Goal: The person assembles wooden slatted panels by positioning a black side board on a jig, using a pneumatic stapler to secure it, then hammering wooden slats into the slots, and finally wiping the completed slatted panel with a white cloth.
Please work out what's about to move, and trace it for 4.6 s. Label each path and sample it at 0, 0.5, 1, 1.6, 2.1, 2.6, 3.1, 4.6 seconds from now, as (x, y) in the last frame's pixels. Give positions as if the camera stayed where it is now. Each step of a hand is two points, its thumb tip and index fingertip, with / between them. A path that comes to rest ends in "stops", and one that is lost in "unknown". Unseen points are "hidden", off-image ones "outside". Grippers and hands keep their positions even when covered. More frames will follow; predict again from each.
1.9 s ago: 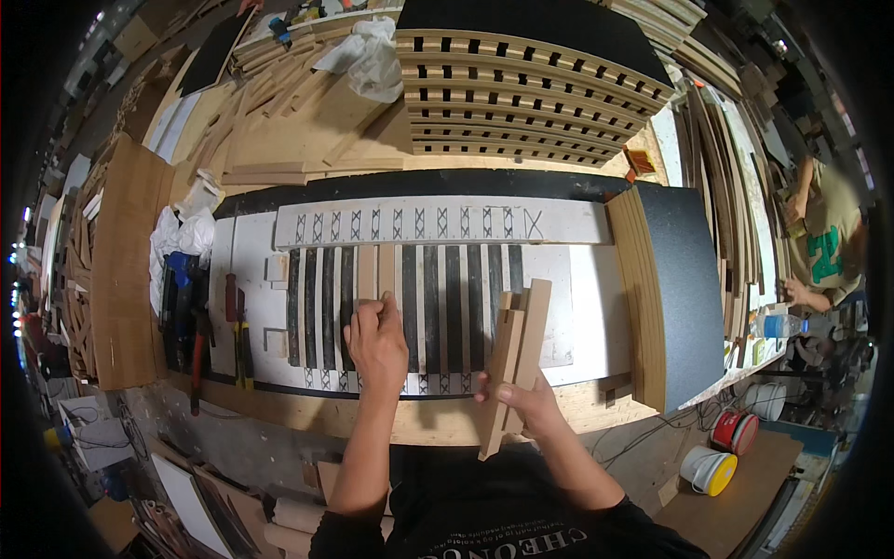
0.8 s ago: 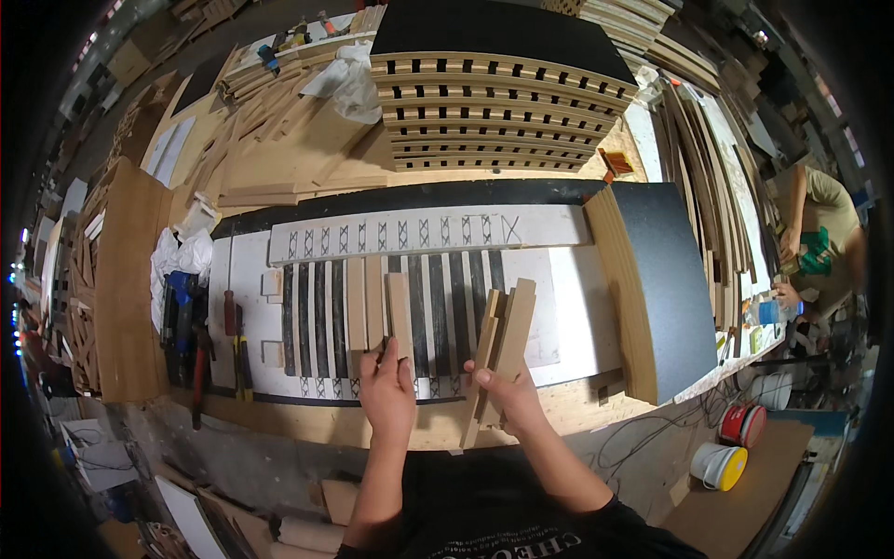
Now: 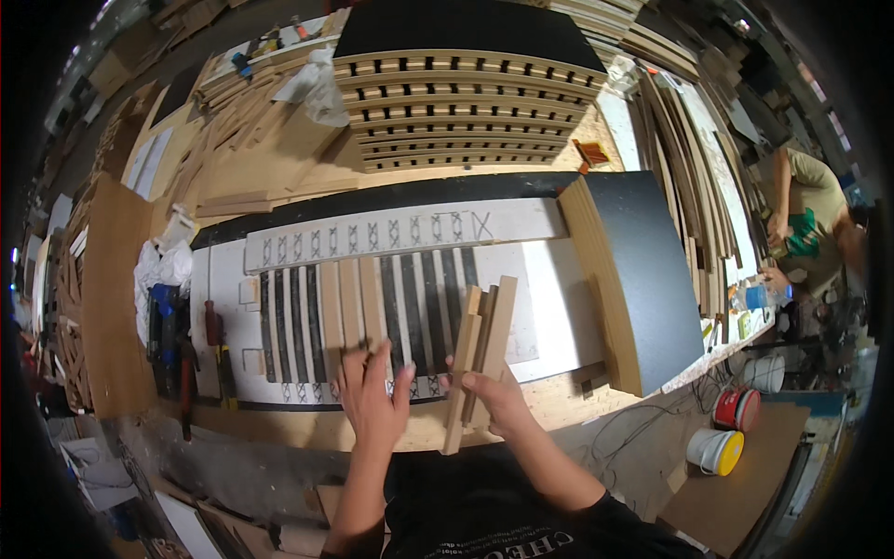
bundle of wooden slats: (479, 358) (473, 352) (444, 359) (438, 354) (439, 349) (447, 349) (449, 349) (427, 361)
wooden slat: hidden (417, 362) (319, 332) (314, 323) stops
left hand: (410, 374)/(388, 349) (413, 414)/(398, 385) (330, 367)/(311, 350) (364, 373)/(343, 350) (303, 380)/(292, 363) (296, 369)/(286, 348) (311, 357)/(301, 340) (297, 370)/(281, 354)
right hand: (465, 377)/(458, 353) (453, 380)/(449, 351) (426, 391)/(426, 362) (411, 383)/(415, 358) (411, 380)/(420, 341) (421, 379)/(431, 337) (435, 368)/(429, 338) (408, 382)/(410, 365)

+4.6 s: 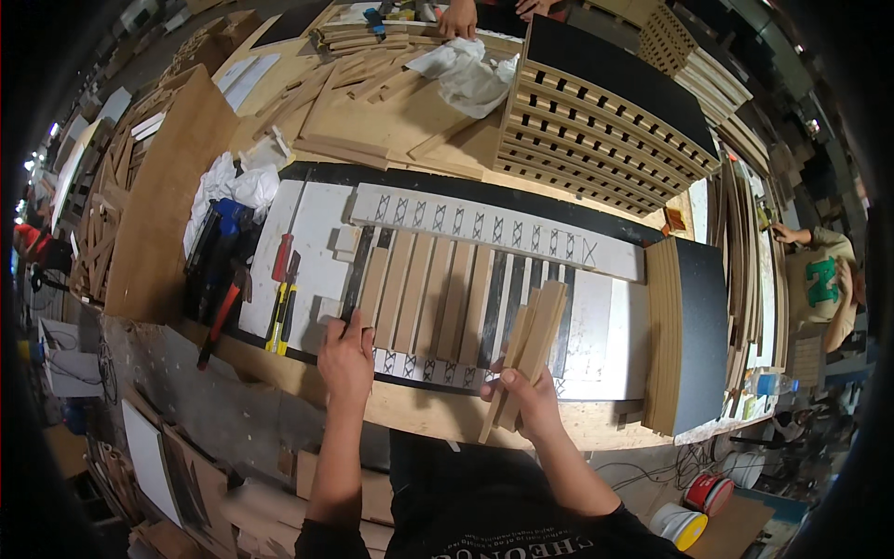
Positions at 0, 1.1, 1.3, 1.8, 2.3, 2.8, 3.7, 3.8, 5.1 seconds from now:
bundle of wooden slats: (525, 356) (531, 352) (538, 354) (546, 359) (544, 351) (552, 350) (502, 307) (517, 311) (567, 342)
wooden slat: hidden (352, 302) (352, 293) (354, 288) (355, 277) (359, 268) (376, 283) stops
left hand: (368, 333)/(357, 312) (346, 348)/(338, 326) (345, 338)/(340, 318) (352, 299)/(340, 287) (355, 282)/(346, 279) (356, 272)/(343, 277) (483, 376)/(477, 341) (475, 376)/(470, 349) (498, 374)/(496, 339)
right hand: (507, 371)/(502, 357) (506, 370)/(505, 349) (515, 373)/(512, 352) (524, 375)/(519, 357) (521, 367)/(519, 348) (523, 372)/(522, 348) (493, 335)/(507, 322) (503, 340)/(510, 331) (549, 351)/(544, 342)

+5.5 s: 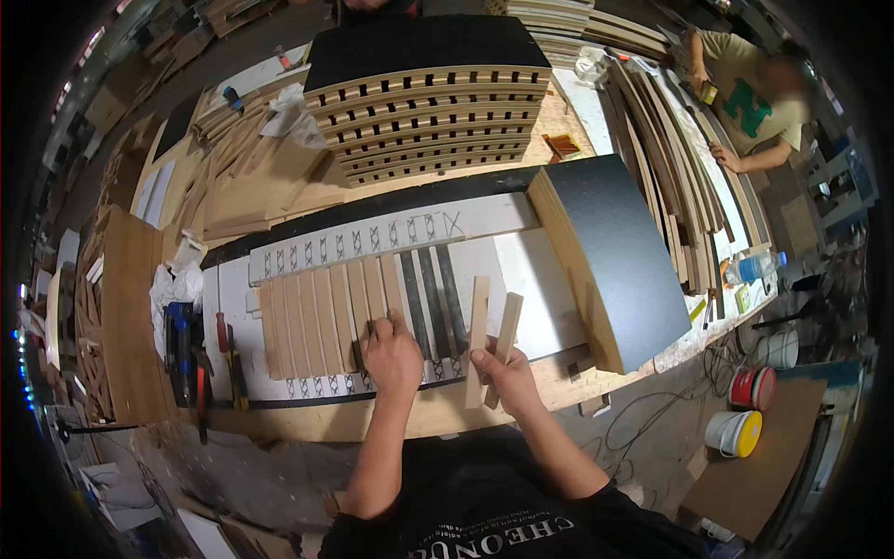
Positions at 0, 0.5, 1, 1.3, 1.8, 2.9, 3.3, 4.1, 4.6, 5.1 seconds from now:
bundle of wooden slats: (490, 342) (446, 315) hidden hidden hidden hidden hidden hidden hidden hidden
wooden slat: hidden hidden (451, 294) (431, 309) (455, 312) (488, 309) (433, 291) (433, 300) stops
wooden slat: hidden hidden hidden hidden hidden hidden hidden (90, 351) (98, 323) (84, 321)
left hand: (405, 337)/(394, 314) (454, 381)/(432, 344) (436, 386)/(415, 342) (408, 362)/(399, 316) (469, 410)/(463, 364) (471, 403)/(447, 378) (428, 463)/(417, 447) (107, 356)/(103, 356) (122, 319)/(107, 322) (96, 326)/(100, 324)
right hand: (476, 352)/(470, 343) (437, 341)/(449, 316) (456, 319)/(456, 314) (450, 334)/(447, 330) (464, 332)/(471, 301) (484, 331)/(487, 303) (433, 312)/(434, 286) (422, 316)/(445, 294) (388, 360)/(408, 343) (378, 369)/(382, 351)

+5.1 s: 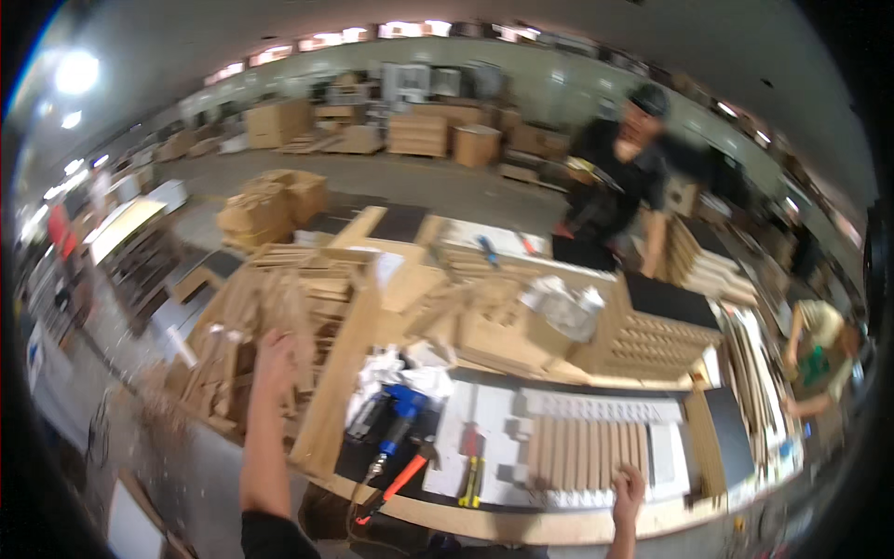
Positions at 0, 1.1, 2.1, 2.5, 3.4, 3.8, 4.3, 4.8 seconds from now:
wooden slat: (286, 321) (593, 483) (649, 447) (644, 438) (645, 446) stops
white plastic glue bag: (427, 382) (427, 382) (427, 382) (427, 382) (427, 382) (420, 379) (524, 363) (601, 469)
left hand: (293, 338)/(294, 339) (241, 310)/(229, 302) (634, 505)/(634, 486) (634, 487)/(634, 477) (427, 469)/(418, 456) (412, 389)/(392, 386) (509, 380)/(511, 372) (579, 467)/(570, 450)
right hand: (618, 477)/(622, 467) (582, 477)/(571, 479) (641, 459)/(643, 450) (634, 450)/(637, 441) (662, 457)/(665, 450) (672, 468)/(674, 461) (633, 481)/(648, 450) (588, 485)/(602, 447)

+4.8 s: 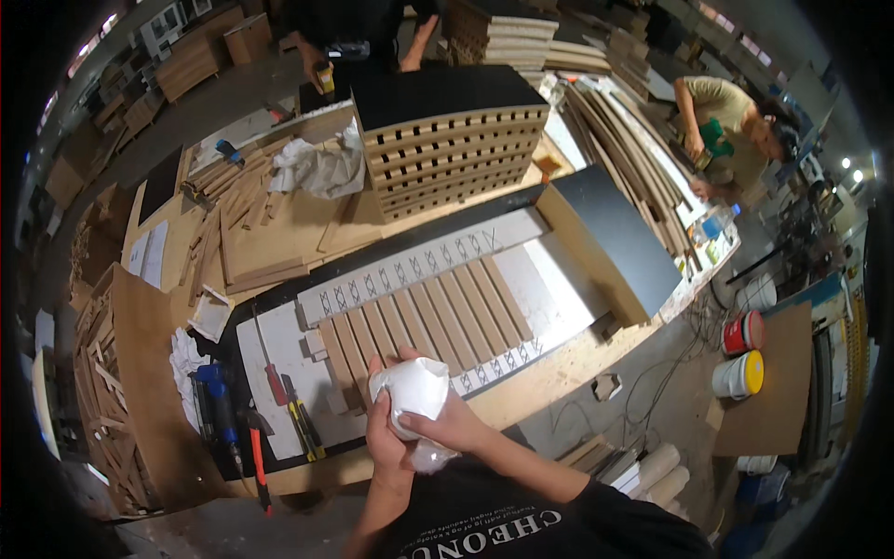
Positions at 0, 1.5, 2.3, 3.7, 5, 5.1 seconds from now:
white plastic glue bag: (412, 393) (502, 337) (501, 334) (493, 302) (470, 257) (462, 270)
left hand: (383, 397)/(380, 361) (498, 359)/(463, 327) (498, 360)/(480, 334) (485, 327)/(479, 301) (467, 275)/(462, 250) (460, 289)/(447, 266)
right hand: (405, 420)/(412, 348) (523, 281)/(517, 278) stops

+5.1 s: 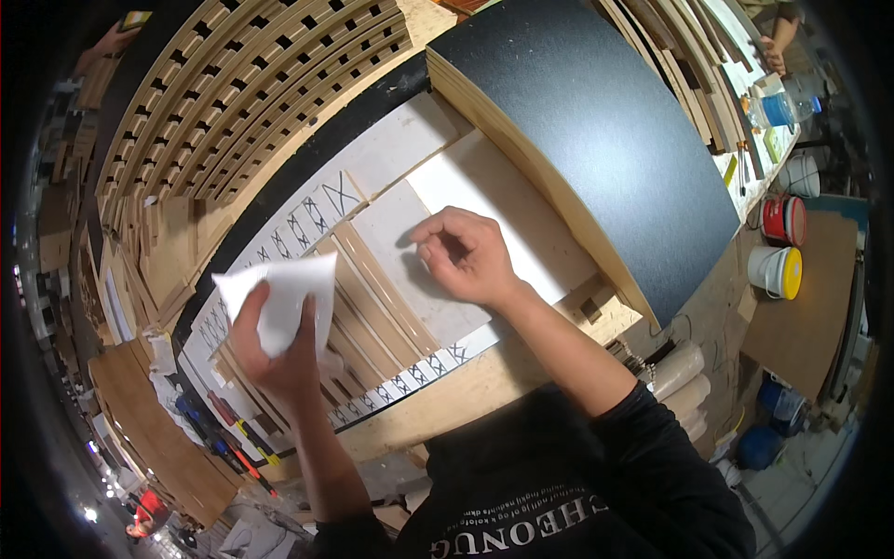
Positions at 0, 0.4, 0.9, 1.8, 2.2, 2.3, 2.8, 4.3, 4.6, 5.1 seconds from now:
white plastic glue bag: (279, 299) (358, 396) (349, 390) (331, 367) (321, 350) (317, 342) (290, 302) (333, 399) (323, 388) (292, 345)
left hand: (308, 303)/(268, 287) (383, 401)/(352, 387) (375, 396)/(345, 385) (356, 370)/(326, 355) (343, 355)/(313, 338) (339, 348)/(310, 330) (311, 307)/(282, 287) (358, 404)/(327, 392) (346, 392)/(317, 379) (316, 349)/(286, 333)

